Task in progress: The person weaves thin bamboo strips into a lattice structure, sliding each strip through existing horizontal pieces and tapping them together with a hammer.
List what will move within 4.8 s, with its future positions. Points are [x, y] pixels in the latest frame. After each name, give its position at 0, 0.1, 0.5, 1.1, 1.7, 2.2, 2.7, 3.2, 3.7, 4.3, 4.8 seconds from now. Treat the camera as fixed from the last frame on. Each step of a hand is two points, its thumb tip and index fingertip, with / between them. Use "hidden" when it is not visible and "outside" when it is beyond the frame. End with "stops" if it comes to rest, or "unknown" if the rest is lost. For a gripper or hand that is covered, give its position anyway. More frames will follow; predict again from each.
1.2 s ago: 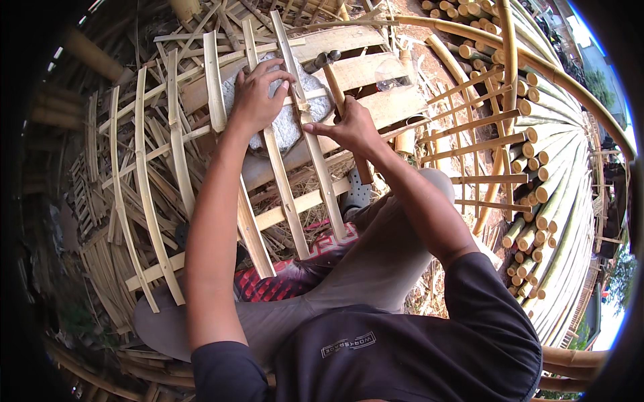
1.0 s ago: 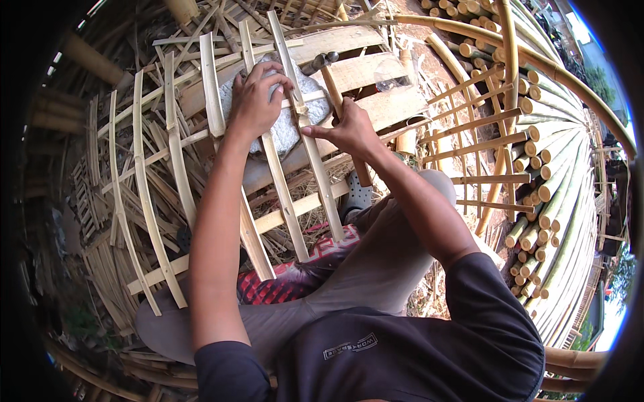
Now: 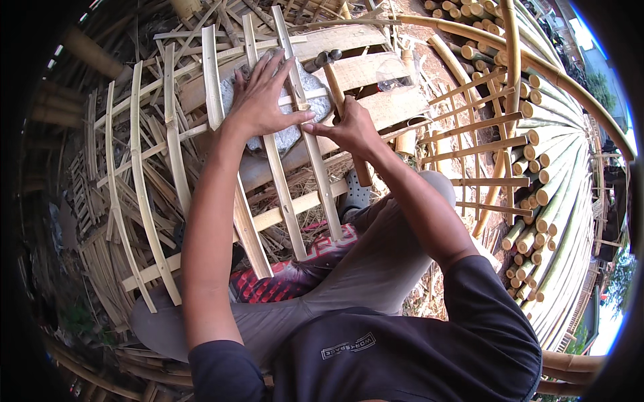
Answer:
hammer with wooden handle: [341, 103] [340, 101] [340, 101] [345, 78] [350, 68] [355, 63] [352, 52] [354, 62] [349, 64] [350, 94] [347, 99]
left hand: [301, 113]/[291, 63] [305, 132]/[288, 57] unknown
right hand: [304, 131]/[339, 116] [304, 131]/[339, 116] [307, 128]/[342, 115] [347, 86]/[362, 93] [346, 73]/[369, 87] [348, 63]/[378, 78] [349, 57]/[373, 74] [351, 59]/[375, 76] [338, 64]/[353, 81] [336, 84]/[346, 97] [339, 78]/[347, 94]

